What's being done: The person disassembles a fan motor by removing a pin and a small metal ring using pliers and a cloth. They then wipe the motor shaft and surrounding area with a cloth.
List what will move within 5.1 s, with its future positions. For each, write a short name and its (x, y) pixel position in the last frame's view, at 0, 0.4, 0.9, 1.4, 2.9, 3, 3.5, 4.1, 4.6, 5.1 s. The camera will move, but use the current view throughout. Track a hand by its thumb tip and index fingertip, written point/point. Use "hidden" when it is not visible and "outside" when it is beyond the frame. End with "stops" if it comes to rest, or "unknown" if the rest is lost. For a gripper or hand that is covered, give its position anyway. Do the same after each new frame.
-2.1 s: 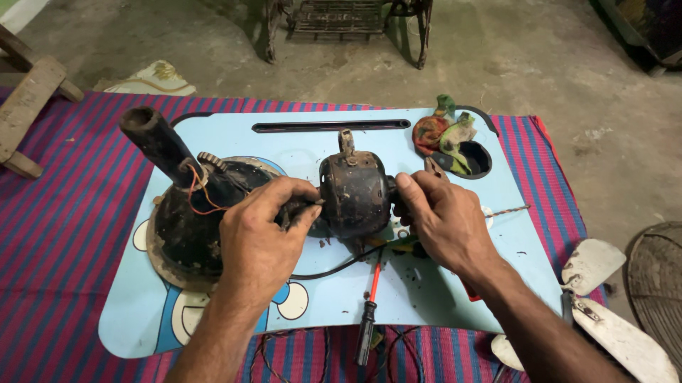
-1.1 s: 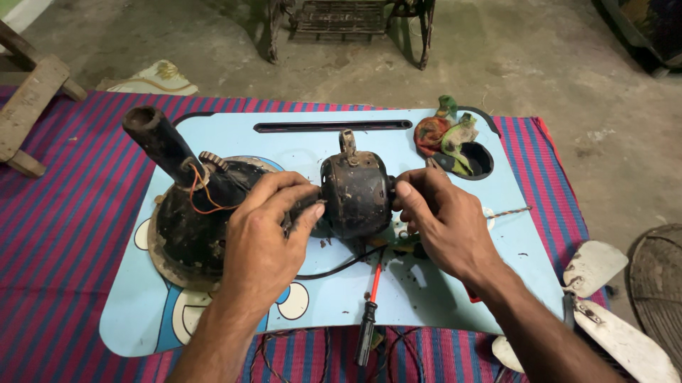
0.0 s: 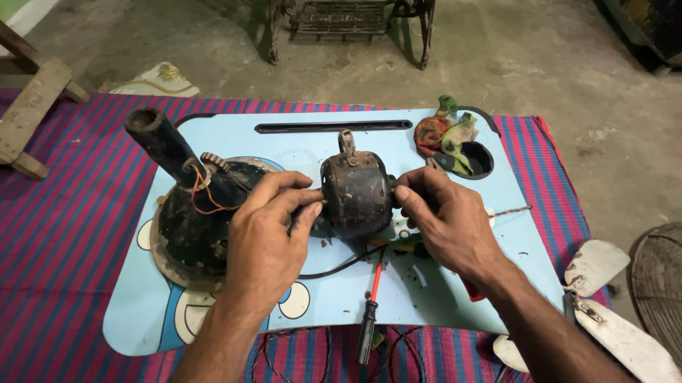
right hand: (398, 192)/(401, 192) (398, 185)/(401, 198) (396, 195)/(399, 194) (405, 182)/(403, 190) (398, 186)/(399, 196) (400, 185)/(400, 184) (397, 187)/(400, 189) (406, 180)/(404, 187) (397, 191)/(401, 191) (397, 191)/(402, 193)

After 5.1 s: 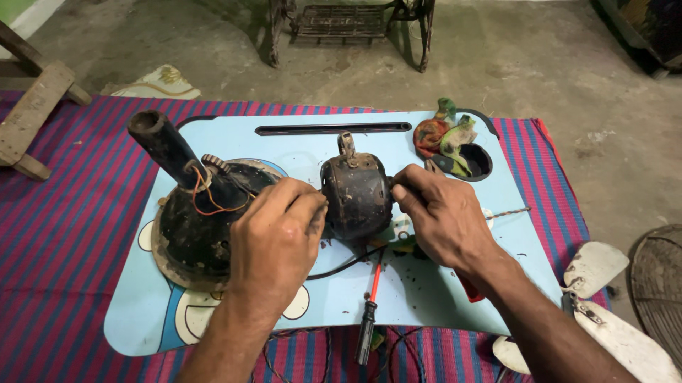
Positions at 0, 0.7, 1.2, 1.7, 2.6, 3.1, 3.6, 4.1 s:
red-handled pliers: (433, 167) (433, 167) (433, 167) (433, 167) (447, 205) (467, 202) (459, 204) (439, 223)
left hand: (321, 210)/(321, 199) (321, 209)/(323, 199) (322, 213)/(313, 191) (316, 210)/(311, 192) (325, 205)/(320, 195) (377, 231)/(314, 180) (383, 229)/(313, 177) (365, 235)/(314, 169)
right hand: (397, 192)/(402, 194) (399, 185)/(399, 197) (409, 176)/(405, 192) (428, 214)/(444, 197) (445, 253)/(465, 235) (468, 225)/(465, 227) (445, 241)/(451, 237) (433, 266)/(444, 260)

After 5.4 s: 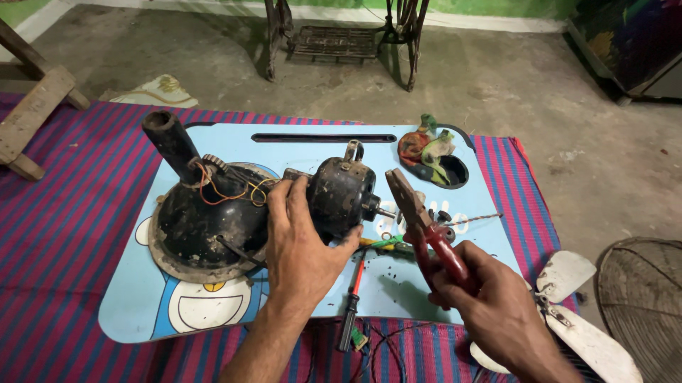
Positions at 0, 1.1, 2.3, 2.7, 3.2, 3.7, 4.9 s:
red-handled pliers: (424, 229) (431, 245) (428, 237) (427, 244) (428, 248) (426, 250) (434, 251)
right hand: (434, 278)/(439, 271) (468, 304)/(470, 277) (468, 295)/(469, 263) (468, 288)/(470, 258) (464, 281)/(462, 266) (467, 270)/(453, 258) (460, 282)/(459, 261)

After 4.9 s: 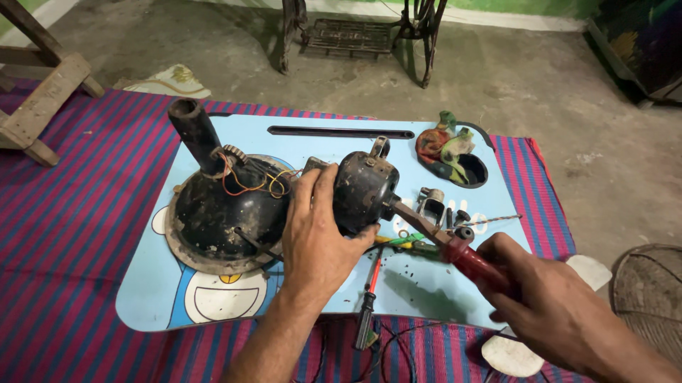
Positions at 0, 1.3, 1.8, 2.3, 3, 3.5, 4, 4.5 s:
red-handled pliers: (453, 249) (453, 236) (452, 239) (451, 244) (459, 236) (467, 231) (467, 212) (465, 211)
left hand: (372, 230)/(332, 166) (378, 228)/(334, 177) (377, 229)/(335, 177) (379, 230)/(337, 178) (321, 182)/(329, 175) (329, 189)/(325, 182) (328, 193)/(328, 181) (330, 197)/(329, 185)
right hand: (480, 282)/(479, 261) (481, 257)/(488, 234) (463, 250)/(459, 231) (465, 267)/(474, 272) (466, 258)/(459, 232) (490, 248)/(486, 212) (517, 235)/(491, 189) (511, 230)/(482, 183)

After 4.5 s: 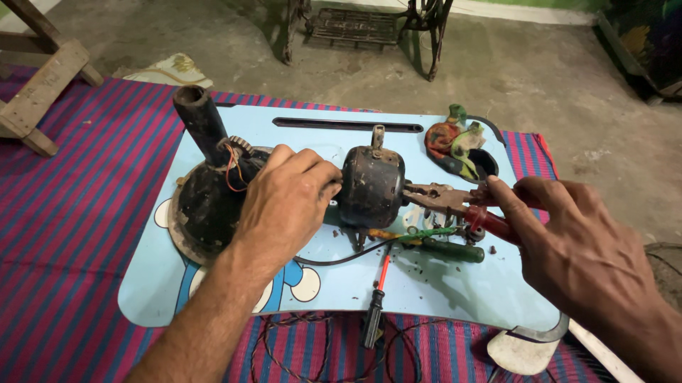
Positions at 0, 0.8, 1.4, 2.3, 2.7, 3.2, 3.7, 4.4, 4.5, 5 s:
red-handled pliers: (475, 206) (479, 205) (478, 203) (477, 206) (477, 204) (481, 202) (486, 203) (489, 188) (488, 190) (480, 195)
left hand: (338, 190)/(336, 178) (340, 192)/(339, 183) (340, 191)/(341, 183) (331, 187)/(331, 187) (325, 193)/(331, 192) (326, 194)/(334, 196) (327, 198)/(338, 194) (340, 192)/(340, 180) stops
right hand: (523, 227)/(494, 178) (511, 224)/(509, 182) (530, 220)/(503, 177) (492, 217)/(495, 198) (501, 223)/(485, 199) (507, 228)/(492, 207) (509, 224)/(509, 221) (506, 206)/(500, 161) (512, 206)/(502, 163) (526, 220)/(493, 162)

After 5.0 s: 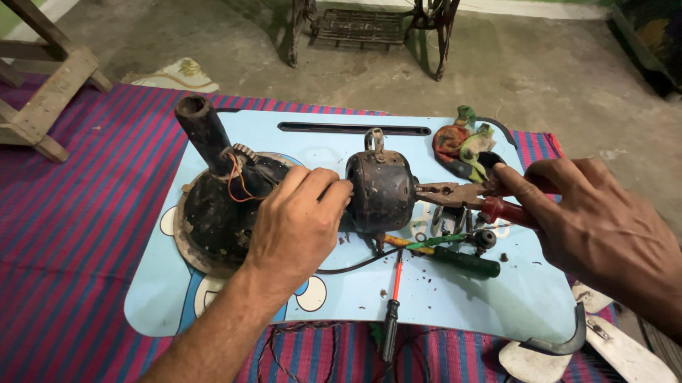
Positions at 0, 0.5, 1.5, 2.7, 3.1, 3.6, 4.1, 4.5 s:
red-handled pliers: (490, 200) (490, 203) (486, 223) (481, 229) (486, 233) (521, 205) (530, 209) (516, 212)
left hand: (341, 199)/(346, 186) (332, 198)/(343, 185) (334, 192)/(334, 197) (333, 193)/(336, 196) (327, 203)/(340, 183) (350, 204)/(331, 164) (388, 239)/(346, 162) (396, 234)/(349, 156)
right hand: (539, 227)/(504, 166) (534, 219)/(511, 168) (517, 231)/(508, 205) (488, 238)/(486, 222) (510, 246)/(504, 231) (540, 244)/(516, 221) (514, 238)/(515, 223) (500, 240)/(529, 200)

